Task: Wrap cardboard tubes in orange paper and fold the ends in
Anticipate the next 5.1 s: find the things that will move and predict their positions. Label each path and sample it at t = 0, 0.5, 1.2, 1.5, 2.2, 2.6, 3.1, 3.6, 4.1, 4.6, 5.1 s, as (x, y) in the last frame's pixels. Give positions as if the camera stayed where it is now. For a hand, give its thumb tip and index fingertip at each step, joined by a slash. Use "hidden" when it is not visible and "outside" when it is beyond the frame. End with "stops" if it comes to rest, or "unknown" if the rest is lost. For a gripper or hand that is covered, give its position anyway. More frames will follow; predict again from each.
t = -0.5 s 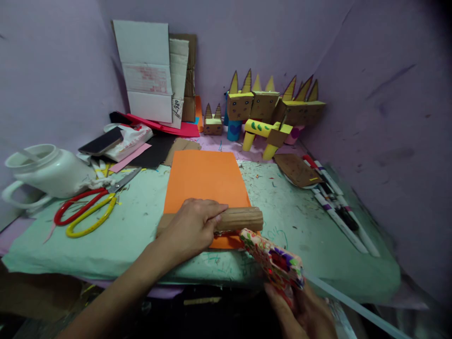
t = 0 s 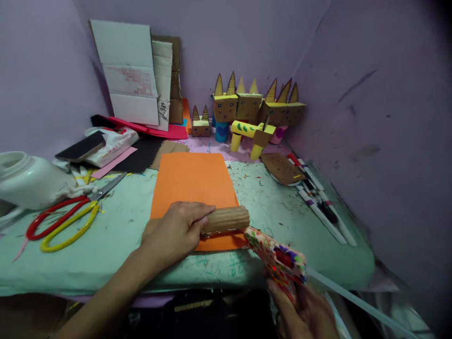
floral hot glue gun: (275, 258) (287, 256) (261, 180) (261, 184) stops
long translucent glue stick: (356, 300) (375, 304) (326, 185) (322, 190) stops
left hand: (207, 217)/(219, 211) (207, 217)/(220, 213) (205, 220)/(218, 215) (206, 220)/(218, 213) (207, 221)/(218, 213) (208, 221)/(217, 212) (207, 221)/(218, 213) (217, 233)/(220, 212) (212, 223)/(220, 214) stops

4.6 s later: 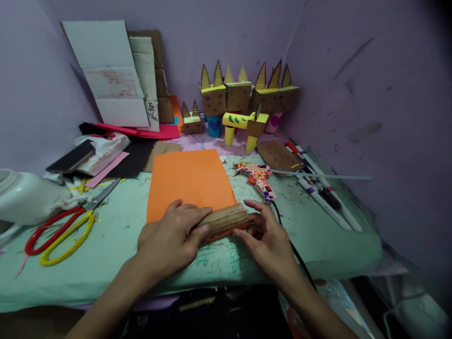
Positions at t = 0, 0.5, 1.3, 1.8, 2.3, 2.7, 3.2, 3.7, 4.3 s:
orange paper sheet: (191, 188) (192, 189) (182, 194) (180, 193) (181, 193) (183, 193) (182, 193) (185, 192) (187, 191)
brown cardboard tube: (225, 220) (225, 221) (228, 222) (216, 227) (218, 227) (219, 226) (220, 224) stops
brown cardboard tube: (147, 234) (147, 234) (164, 239) (168, 238) (169, 237) (167, 236) stops
left hand: (207, 224)/(217, 213) (205, 223)/(216, 214) (146, 260)/(151, 218) (164, 262)/(163, 219) (163, 252)/(165, 227) (162, 248)/(163, 227) stops
right hand: (235, 228)/(243, 203) (235, 229)/(242, 205) (239, 233)/(252, 205) (207, 243)/(197, 214) (204, 239)/(200, 221) (208, 237)/(202, 218) (224, 237)/(212, 213) (230, 235)/(216, 211) (242, 237)/(233, 211)

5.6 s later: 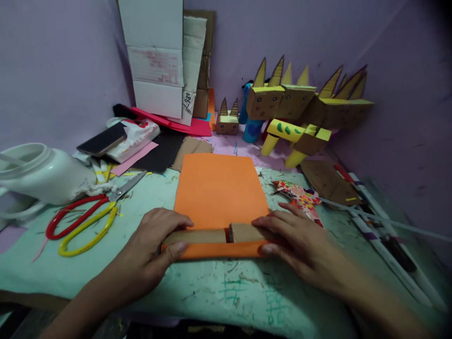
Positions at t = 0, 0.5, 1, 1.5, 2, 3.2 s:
brown cardboard tube: (198, 237) (200, 230) (200, 235) (201, 236) (203, 228) hidden
left hand: (185, 241)/(192, 231) (180, 227)/(191, 230) (196, 275)/(193, 232) (190, 248)/(201, 230) (191, 234)/(199, 228) (194, 215)/(189, 229)
right hand: (264, 242)/(252, 228) (254, 255)/(249, 219) (254, 252)/(250, 227) (259, 259)/(251, 236) (257, 245)/(250, 231) (255, 227)/(249, 218)

